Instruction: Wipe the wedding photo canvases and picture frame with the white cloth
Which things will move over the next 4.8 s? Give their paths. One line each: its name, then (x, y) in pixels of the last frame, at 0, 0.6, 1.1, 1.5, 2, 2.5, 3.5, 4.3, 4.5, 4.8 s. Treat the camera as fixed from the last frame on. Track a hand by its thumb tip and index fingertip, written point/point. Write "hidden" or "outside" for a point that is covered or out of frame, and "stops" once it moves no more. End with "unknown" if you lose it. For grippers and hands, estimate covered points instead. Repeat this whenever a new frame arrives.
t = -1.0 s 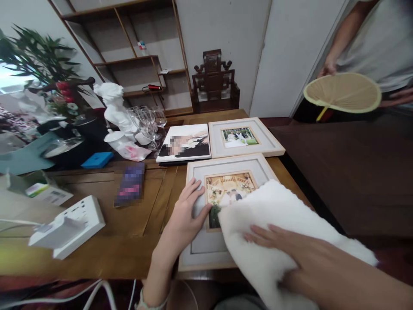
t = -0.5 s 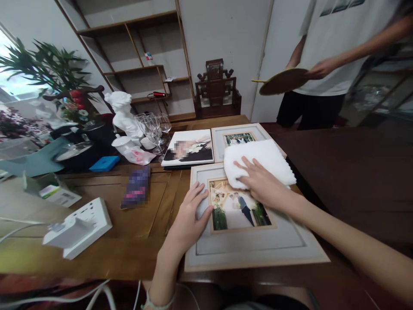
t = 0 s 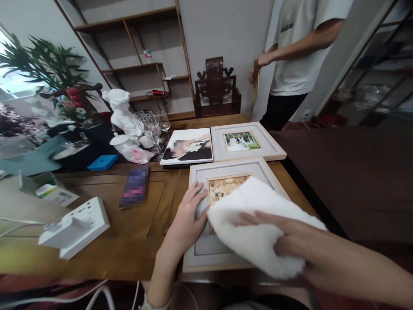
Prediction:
white cloth: (261, 222) (252, 173) (242, 166) (235, 160) (242, 226) (257, 201) (285, 156) (285, 214) (285, 235) (277, 193)
left hand: (210, 206)/(210, 193) (210, 206)/(211, 194) (206, 203)/(210, 193) (201, 199)/(205, 185) (197, 195)/(198, 183) (209, 205)/(209, 189) (199, 201)/(209, 191) stops
right hand: (300, 255)/(268, 263) (259, 199)/(239, 200) unknown

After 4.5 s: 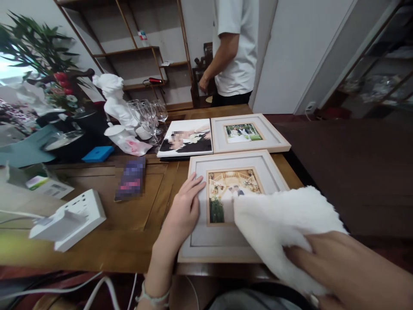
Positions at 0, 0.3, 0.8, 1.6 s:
white cloth: (287, 231) (280, 188) (256, 163) (267, 158)
right hand: (317, 284)/(286, 271) (280, 215)/(257, 204) (255, 187)/(237, 184) (263, 179)/(245, 172)

